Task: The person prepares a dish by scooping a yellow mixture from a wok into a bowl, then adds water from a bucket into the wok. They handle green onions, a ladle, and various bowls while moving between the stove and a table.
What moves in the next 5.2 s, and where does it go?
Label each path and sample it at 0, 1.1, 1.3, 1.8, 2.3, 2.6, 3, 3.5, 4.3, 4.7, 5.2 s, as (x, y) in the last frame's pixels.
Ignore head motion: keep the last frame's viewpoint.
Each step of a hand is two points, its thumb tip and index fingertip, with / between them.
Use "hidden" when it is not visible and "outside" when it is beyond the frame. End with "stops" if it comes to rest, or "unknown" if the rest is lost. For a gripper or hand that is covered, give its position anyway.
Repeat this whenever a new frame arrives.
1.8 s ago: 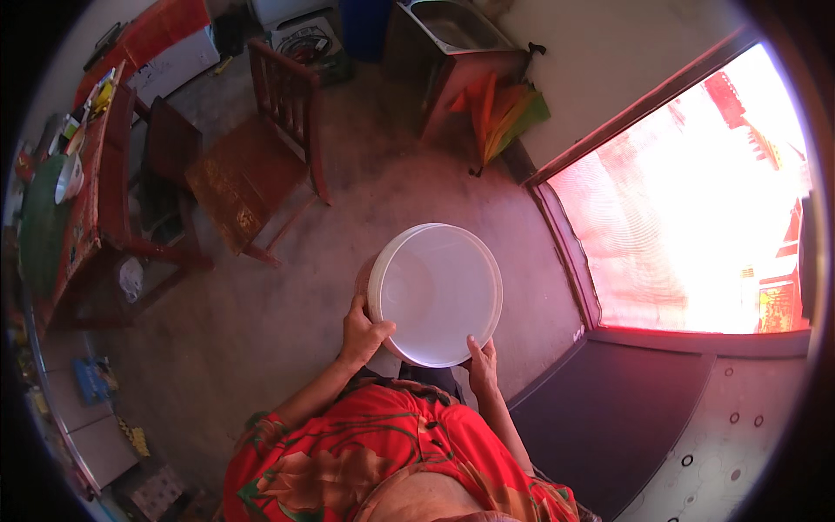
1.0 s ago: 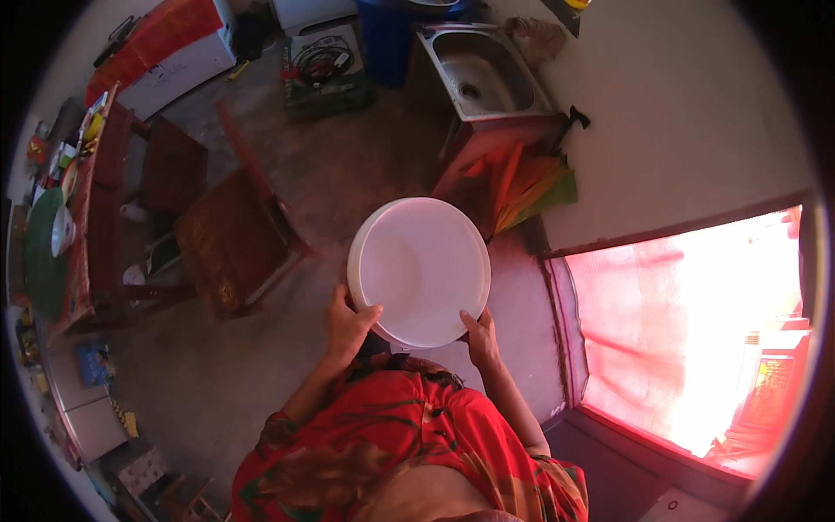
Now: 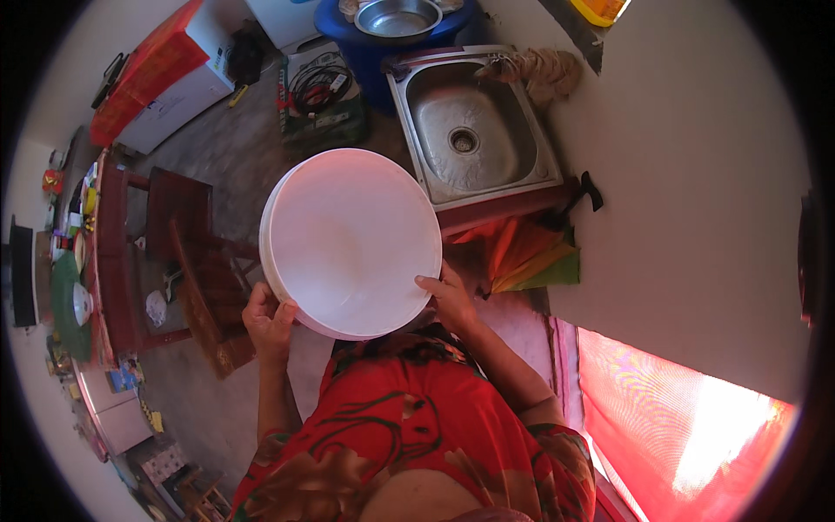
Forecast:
orange and white plastic bucket: (351, 244) (377, 131) (405, 121) (441, 96) (458, 103) stops
left hand: (293, 298)/(286, 294) (322, 133)/(315, 146) (364, 113)/(355, 125) (442, 68)/(418, 83) (429, 93)/(405, 94) (428, 101)/(408, 101) stops
right hand: (419, 281)/(416, 258) (432, 180)/(426, 169) (459, 170)/(451, 163) (501, 149)/(488, 148) (506, 136)/(505, 142) (504, 107)/(531, 108) (491, 78)/(515, 78) (502, 83)/(512, 79) (512, 83)/(516, 78) (530, 75)/(524, 62) (526, 73)/(522, 64)

